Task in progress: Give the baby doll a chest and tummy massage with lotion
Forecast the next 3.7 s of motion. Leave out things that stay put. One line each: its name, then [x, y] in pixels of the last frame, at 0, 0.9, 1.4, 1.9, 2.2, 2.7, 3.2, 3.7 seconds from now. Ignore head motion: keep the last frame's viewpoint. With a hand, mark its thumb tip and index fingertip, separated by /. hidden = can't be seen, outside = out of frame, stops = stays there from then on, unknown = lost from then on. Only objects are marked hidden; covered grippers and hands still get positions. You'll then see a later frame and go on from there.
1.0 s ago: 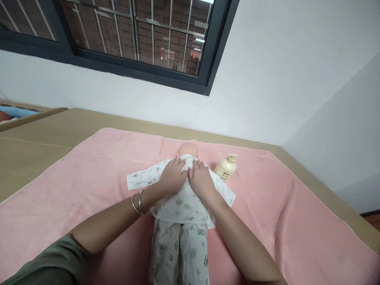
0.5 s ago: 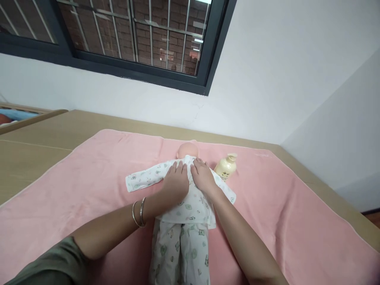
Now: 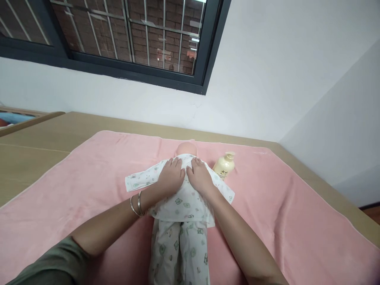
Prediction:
left hand: [182, 169]/[183, 161] [179, 164]/[182, 158] [180, 162]/[182, 157] [173, 162]/[172, 152] [173, 161]/[173, 153] [174, 151]/[176, 149] [207, 143]/[217, 149] [193, 153]/[202, 158]
right hand: [188, 166]/[191, 159] [186, 166]/[189, 157] [185, 162]/[185, 157] [184, 165]/[182, 154] [184, 165]/[182, 155] [183, 171]/[183, 160] [227, 152]/[227, 145] [225, 149]/[222, 157]

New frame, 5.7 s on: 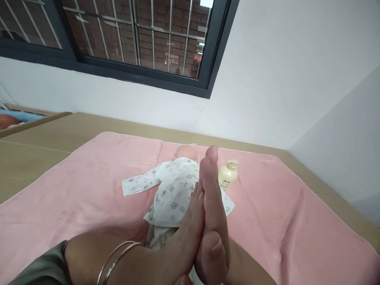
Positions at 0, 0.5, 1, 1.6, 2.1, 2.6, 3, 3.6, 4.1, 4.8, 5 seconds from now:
right hand: [151, 220]/[165, 165] [113, 265]/[112, 220] [188, 190]/[173, 169] [182, 170]/[184, 161] [184, 169]/[187, 161] [182, 171]/[187, 162] [179, 175]/[180, 164] [185, 175]/[189, 166] [185, 177]/[188, 168] [183, 176]/[188, 166] [184, 172]/[188, 163]

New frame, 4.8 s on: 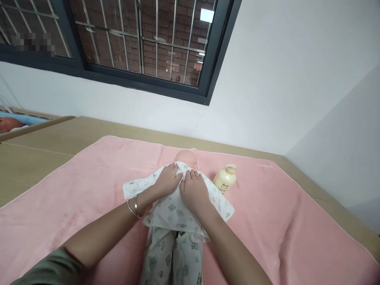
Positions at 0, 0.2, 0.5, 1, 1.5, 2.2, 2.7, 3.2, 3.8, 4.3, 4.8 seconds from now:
left hand: [179, 171]/[178, 165] [180, 172]/[179, 166] [180, 171]/[179, 165] [181, 175]/[181, 169] [183, 181]/[183, 172] [181, 172]/[181, 167] [181, 173]/[181, 167] [182, 176]/[181, 168] [180, 173]/[179, 166] [181, 173]/[180, 171] [183, 185]/[182, 175]
right hand: [184, 179]/[188, 169] [184, 176]/[188, 166] [184, 176]/[189, 165] [185, 178]/[190, 168] [190, 173]/[192, 170] [188, 173]/[192, 166] [188, 173]/[192, 167] [187, 173]/[191, 166] [183, 181]/[186, 170] [187, 176]/[191, 168] [190, 173]/[192, 168]

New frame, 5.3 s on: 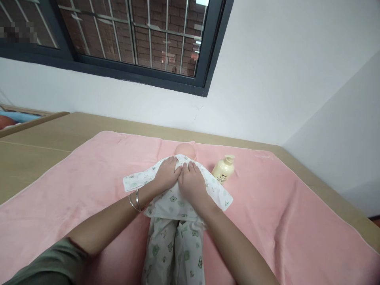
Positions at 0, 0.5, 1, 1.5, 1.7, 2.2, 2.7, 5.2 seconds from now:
left hand: [179, 165]/[178, 159] [180, 165]/[179, 160] [182, 165]/[181, 161] [175, 155]/[176, 149] [175, 155]/[176, 149] [177, 156]/[178, 150] [188, 152]/[197, 152] [159, 198]/[192, 173]
right hand: [181, 172]/[184, 162] [184, 167]/[187, 159] [186, 168]/[183, 160] [180, 171]/[179, 160] [182, 169]/[181, 157] [179, 172]/[177, 161] [222, 154]/[226, 143] [151, 251]/[165, 184]

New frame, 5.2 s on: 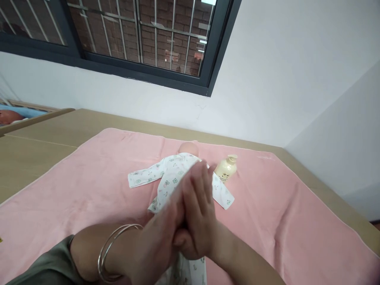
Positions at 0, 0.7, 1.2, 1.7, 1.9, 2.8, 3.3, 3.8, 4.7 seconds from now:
left hand: [170, 192]/[199, 171] [162, 189]/[186, 176] [127, 199]/[172, 151] [155, 138]/[166, 131] [169, 146]/[175, 145] [178, 158]/[183, 159] [181, 164]/[181, 157] [184, 169]/[184, 163] [182, 164]/[182, 159]
right hand: [161, 241]/[174, 179] [163, 262]/[173, 191] [131, 268]/[131, 247] [170, 190]/[161, 173] [173, 178]/[169, 169] [184, 173]/[185, 162] [188, 169]/[194, 162] [188, 167]/[193, 159] [186, 171]/[187, 162]

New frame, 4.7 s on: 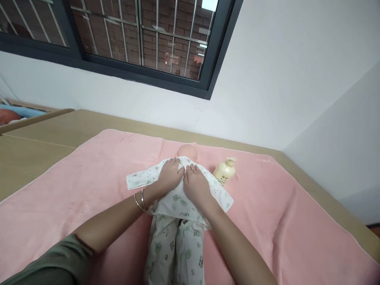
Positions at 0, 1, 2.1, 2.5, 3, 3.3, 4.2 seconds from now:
left hand: [181, 166]/[182, 161] [183, 173]/[183, 165] [180, 166]/[181, 163] [180, 166]/[180, 162] [183, 175]/[185, 168] [180, 166]/[181, 165] [184, 172]/[181, 163]
right hand: [185, 173]/[186, 164] [188, 170]/[191, 162] [185, 172]/[186, 163] [186, 169]/[190, 160] [188, 169]/[190, 160] [184, 177]/[183, 167] [188, 167]/[192, 159]

